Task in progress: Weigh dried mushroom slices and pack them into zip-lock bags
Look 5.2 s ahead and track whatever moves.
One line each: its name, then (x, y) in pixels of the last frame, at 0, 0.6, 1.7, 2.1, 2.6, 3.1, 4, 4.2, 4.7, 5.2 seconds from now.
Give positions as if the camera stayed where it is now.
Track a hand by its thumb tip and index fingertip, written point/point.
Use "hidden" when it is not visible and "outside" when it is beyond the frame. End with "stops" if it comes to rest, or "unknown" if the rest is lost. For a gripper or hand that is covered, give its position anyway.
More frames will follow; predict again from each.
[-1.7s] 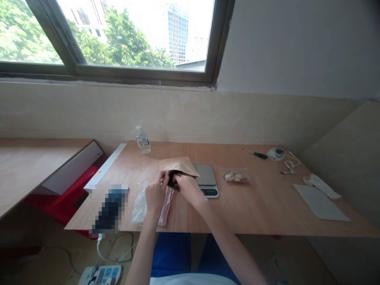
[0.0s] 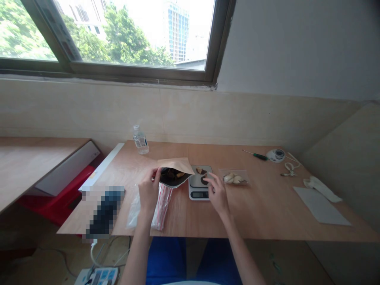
left hand: (161, 170)/(162, 171) (169, 176)/(170, 176) (163, 164)/(163, 165) (163, 165)/(163, 166) (166, 175)/(164, 175) (165, 175)/(164, 175) (163, 170)/(162, 171) (163, 170)/(162, 171) (165, 170)/(165, 171) (168, 176)/(167, 175)

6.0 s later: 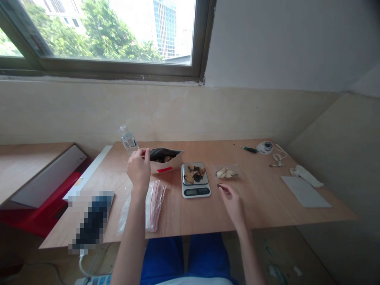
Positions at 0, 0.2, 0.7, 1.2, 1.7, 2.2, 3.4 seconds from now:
clear zip-lock bag: hidden hidden hidden (150, 202) (167, 194) (174, 197) (177, 197)
brown dried mushroom slice: (220, 186) (227, 192) (231, 193) stops
left hand: (148, 149)/(149, 152) (147, 144)/(140, 138) (156, 196)/(155, 188) (160, 200)/(161, 201) (176, 205)/(177, 192) (176, 205)/(177, 205) (169, 187)/(169, 193)
right hand: (221, 189)/(218, 186) (227, 195)/(224, 193) (230, 199)/(227, 195) (182, 208)/(178, 202) (180, 195)/(177, 194) (179, 201)/(181, 203) (195, 176)/(198, 166)

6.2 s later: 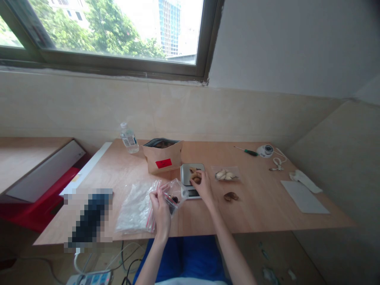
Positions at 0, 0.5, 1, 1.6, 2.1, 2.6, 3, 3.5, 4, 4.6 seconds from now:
clear zip-lock bag: (173, 197) (174, 197) (175, 198) (181, 202) (185, 212) (193, 199) (189, 197) (184, 201) stops
bunch of dried mushroom slices: (195, 177) (177, 196) (179, 196) (181, 201) (187, 212) (193, 201) (189, 199) (182, 203) stops
left hand: (160, 190)/(164, 189) (160, 190)/(164, 190) (159, 191)/(165, 190) (168, 188)/(177, 187) (174, 190)/(183, 193) (183, 195)/(187, 188) (181, 194)/(185, 189) (166, 189)/(174, 192) (166, 188)/(172, 190) (166, 190)/(168, 194)
right hand: (193, 179)/(196, 173) (189, 174)/(185, 171) (194, 171)/(193, 168) (193, 182)/(187, 180) (193, 185)/(199, 194) (208, 182)/(208, 189) (196, 192)/(197, 188) (204, 188)/(201, 190) (207, 188)/(204, 186) (209, 189)/(204, 185)

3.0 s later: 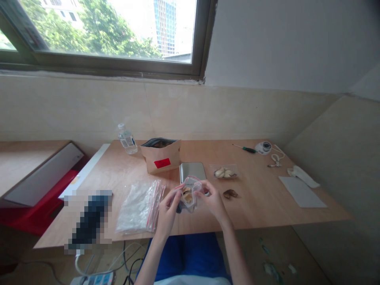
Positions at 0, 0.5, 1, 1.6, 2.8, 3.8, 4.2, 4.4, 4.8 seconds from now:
clear zip-lock bag: (188, 196) (183, 200) (184, 199) (183, 200) (184, 203) (188, 202) (188, 202) (186, 201) (185, 202)
bunch of dried mushroom slices: (188, 197) (181, 201) (183, 201) (180, 203) (181, 205) (186, 205) (187, 204) (184, 205) (182, 206)
left hand: (180, 193)/(184, 188) (164, 188)/(173, 191) (165, 187)/(171, 190) (165, 190)/(167, 193) (164, 189)/(166, 193) (173, 193)/(173, 193) (169, 193)/(172, 194) stops
right hand: (194, 191)/(196, 187) (202, 186)/(200, 188) (206, 186)/(202, 184) (207, 187)/(202, 184) (206, 190)/(204, 189) (210, 189)/(207, 189) (210, 189)/(207, 189) (208, 189)/(204, 189) (204, 189)/(198, 189)

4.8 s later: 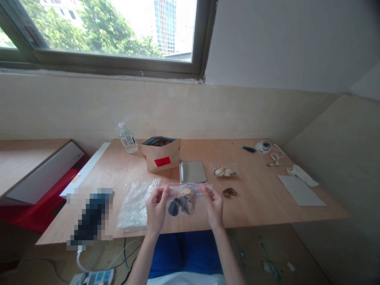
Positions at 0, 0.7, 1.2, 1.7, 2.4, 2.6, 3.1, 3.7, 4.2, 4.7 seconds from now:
bunch of dried mushroom slices: (182, 203) (186, 202) (187, 199) (187, 202) (187, 205) (187, 205) stops
left hand: (168, 188)/(171, 192) (175, 190)/(175, 189) (178, 189)/(179, 188) (179, 192)/(179, 192) (181, 195)/(183, 197) (181, 196)/(183, 197) (185, 196)/(187, 195) (186, 196)/(187, 196) stops
right hand: (203, 187)/(198, 188) (206, 187)/(202, 188) (202, 188)/(200, 185) (202, 188)/(200, 188) (195, 193)/(195, 194) (196, 193)/(195, 195) (197, 193)/(195, 195) (194, 196)/(192, 196) (194, 195)/(193, 197) (191, 195)/(190, 196)

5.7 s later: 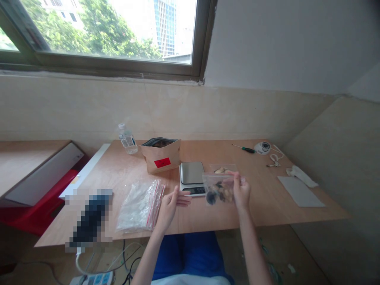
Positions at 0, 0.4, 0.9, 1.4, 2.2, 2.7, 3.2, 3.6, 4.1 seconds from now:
kraft paper pouch with red label: (161, 155) (161, 155) (161, 155) (163, 158) (166, 170) (170, 167) stops
clear zip-lock bag: (220, 188) (234, 181) (230, 176) stops
bunch of dried mushroom slices: (218, 193) (228, 182) (226, 176) stops
brown dried mushroom slice: (229, 193) (229, 193) (225, 193) (222, 192) (202, 171) (196, 169) (196, 169) (196, 169) hidden
left hand: (179, 187)/(190, 195) (172, 188)/(182, 196) (159, 176)/(164, 173) (155, 146)/(151, 139) (157, 167)/(160, 164) (165, 167)/(167, 165) stops
right hand: (236, 172)/(226, 173) (235, 171)/(251, 167) (222, 177)/(231, 170) (217, 186)/(215, 182) (200, 172)/(200, 169) (179, 182)/(169, 183) (157, 169)/(158, 164) (171, 176)/(162, 175) (186, 181)/(179, 175)

